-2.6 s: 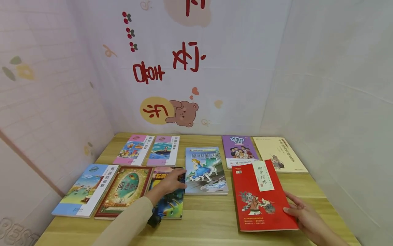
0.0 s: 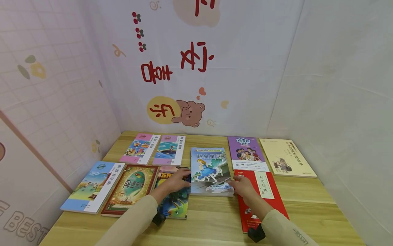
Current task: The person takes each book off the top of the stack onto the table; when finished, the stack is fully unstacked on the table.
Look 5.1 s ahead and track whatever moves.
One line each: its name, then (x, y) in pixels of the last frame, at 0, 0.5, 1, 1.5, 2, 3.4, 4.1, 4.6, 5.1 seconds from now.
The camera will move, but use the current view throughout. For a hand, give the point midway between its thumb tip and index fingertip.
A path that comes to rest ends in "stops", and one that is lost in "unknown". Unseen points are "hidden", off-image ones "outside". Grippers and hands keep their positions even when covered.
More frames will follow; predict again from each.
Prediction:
blue fairy tale book with a girl on the cover: (211, 170) (212, 170) (213, 169) (216, 166) (233, 165) (310, 195) (313, 204) (315, 211) (314, 210)
right hand: (232, 182) (232, 179) (231, 178) (235, 174) (254, 174) (344, 211) unknown

